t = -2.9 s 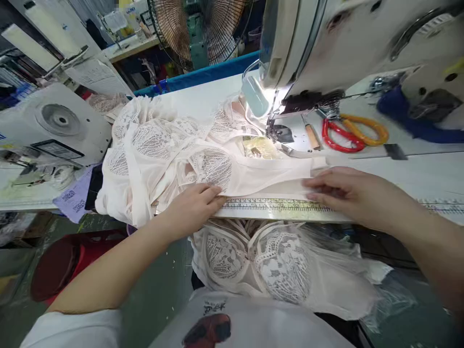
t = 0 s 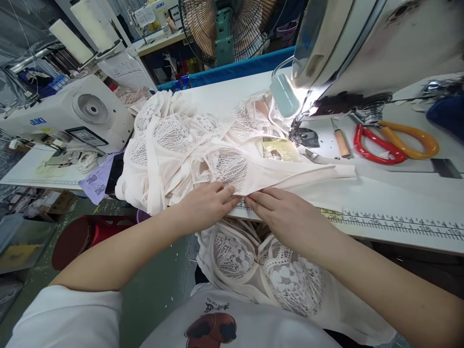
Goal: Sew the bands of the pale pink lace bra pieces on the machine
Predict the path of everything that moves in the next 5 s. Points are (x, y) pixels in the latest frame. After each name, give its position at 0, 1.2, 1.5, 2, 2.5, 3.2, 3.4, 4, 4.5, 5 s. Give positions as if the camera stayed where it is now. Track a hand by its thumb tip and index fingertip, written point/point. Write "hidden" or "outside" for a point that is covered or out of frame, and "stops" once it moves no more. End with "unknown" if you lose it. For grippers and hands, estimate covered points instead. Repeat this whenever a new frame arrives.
pale pink lace bra: (231, 167) (241, 162) (244, 162) (243, 162) (242, 162) (246, 162) (245, 164) (236, 163) stops
left hand: (228, 206)/(238, 198) (218, 195)/(240, 196) (216, 196)/(239, 197) (215, 195)/(238, 196) (216, 196)/(238, 196) (219, 197)/(239, 196) (218, 197)/(236, 196) (220, 196)/(239, 196) (218, 196)/(240, 197) (215, 195)/(236, 196)
right hand: (262, 211)/(244, 200) (345, 198)/(337, 192) (351, 198)/(345, 202) (359, 199)/(351, 204) (363, 201)/(343, 202) (359, 201)/(353, 205) (357, 200)/(351, 203) (314, 241)/(319, 200) (315, 235)/(329, 198) (318, 240)/(333, 203)

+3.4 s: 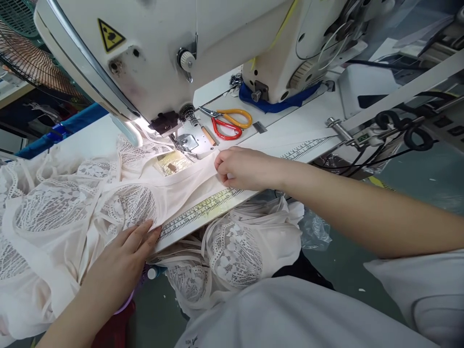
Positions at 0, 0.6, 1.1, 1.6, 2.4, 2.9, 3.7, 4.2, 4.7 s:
pale pink lace bra: (139, 206) (138, 205) (138, 205) (138, 205) (134, 212) (121, 209) (125, 272) (133, 260) (128, 276)
left hand: (138, 250)/(159, 232) (136, 250)/(159, 233) (136, 250)/(161, 233) (133, 251)/(159, 234) (166, 246)/(160, 237) (142, 234)/(153, 225) (142, 225)/(142, 233) (146, 219)/(147, 224) (137, 237)/(150, 228)
right hand: (230, 183)/(229, 187) (223, 232)/(214, 196) (224, 225)/(220, 189) (228, 228)/(223, 191) (232, 210)/(231, 217) (214, 184)/(220, 190) (204, 187)/(217, 188) (198, 171)/(205, 180) (167, 213)/(157, 210)

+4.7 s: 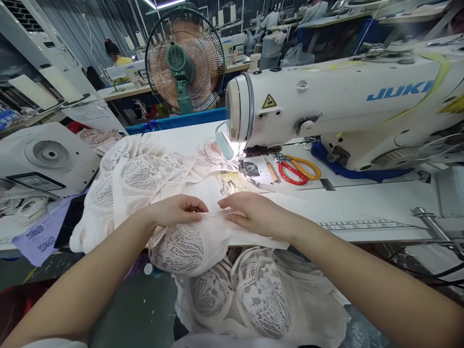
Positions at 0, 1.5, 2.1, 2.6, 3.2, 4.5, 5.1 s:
pale pink lace bra: (185, 246) (253, 285) (252, 260) (253, 263) (252, 262) (264, 262) (209, 274)
left hand: (206, 219)/(210, 218) (222, 276)/(221, 245) (229, 238)/(222, 224) (233, 251)/(239, 243) (225, 234)/(214, 236) (223, 238)/(220, 223) (185, 248)/(190, 235)
right hand: (229, 214)/(219, 208) (242, 231)/(246, 231) (257, 208)/(251, 196) (274, 241)/(265, 231) (301, 255)/(291, 243) unknown

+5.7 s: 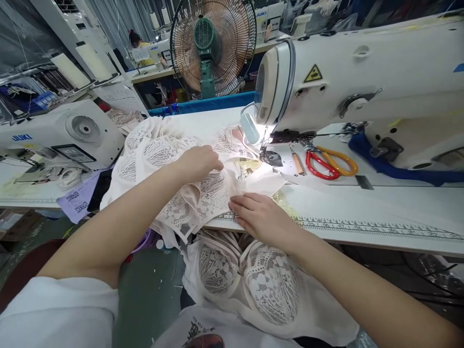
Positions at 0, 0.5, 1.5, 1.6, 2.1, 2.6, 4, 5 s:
pale pink lace bra: (210, 193) (210, 185) (211, 187) (212, 186) (215, 183) (218, 182) (218, 182) (220, 233)
left hand: (205, 167)/(214, 173) (213, 217)/(225, 207) (206, 218)/(223, 210) (205, 218)/(223, 210) (202, 214)/(224, 209) (205, 213)/(226, 209) (204, 213)/(225, 209) (200, 213)/(206, 202)
right hand: (237, 218)/(228, 208) (235, 215)/(226, 203) (294, 218)/(285, 207) (299, 211)/(289, 203) (302, 207)/(297, 207) (310, 206)/(304, 210) (316, 202)/(307, 205) (238, 229)/(238, 232)

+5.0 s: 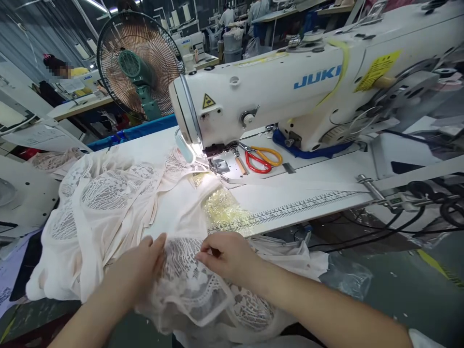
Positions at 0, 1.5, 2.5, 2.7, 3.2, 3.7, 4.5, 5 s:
pale pink lace bra: (185, 266) (229, 283) (210, 280) (207, 282) (203, 279) stops
small flat metal blade: (289, 168) (286, 174) (204, 231) (204, 229) (181, 228) (178, 224) (181, 227) (184, 225)
left hand: (161, 251)/(168, 235) (211, 279)/(212, 258) (189, 247)/(182, 233) (183, 246)/(181, 248) (186, 248)/(185, 231) stops
right hand: (198, 256)/(201, 258) (283, 176)/(295, 179) (204, 234)/(201, 238) (204, 234)/(202, 239) (185, 226)/(191, 234) (180, 223)/(181, 225) (186, 225)/(192, 234) (187, 224)/(191, 231)

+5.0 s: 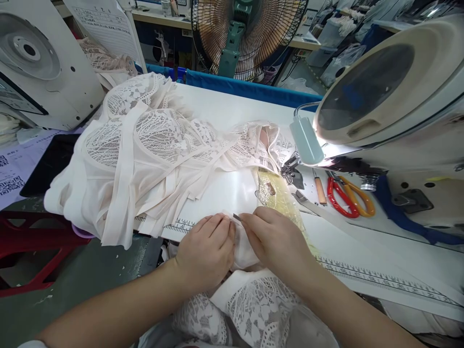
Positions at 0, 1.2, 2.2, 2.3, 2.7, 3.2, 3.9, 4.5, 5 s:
pale pink lace bra: (254, 298) (259, 296) (258, 305) (263, 309) (262, 309) (265, 307) (269, 308) (271, 315) (269, 312)
small flat metal blade: (238, 217) (255, 229) (266, 238) (258, 233) (238, 221) (249, 228) (253, 230) (268, 236) (245, 225)
left hand: (233, 244)/(238, 225) (238, 242)/(243, 227) (233, 246)/(237, 228) (237, 251)/(242, 231) (242, 259)/(246, 234) (240, 255)/(248, 233) (242, 256)/(248, 233) (248, 264)/(248, 238) (242, 265)/(256, 239)
right hand: (248, 221)/(243, 229) (268, 234)/(264, 246) (278, 244)/(269, 245) (270, 238)/(259, 240) (250, 226)/(241, 228) (262, 234)/(257, 242) (268, 238)/(262, 244) (281, 243)/(269, 244) (259, 232)/(248, 233)

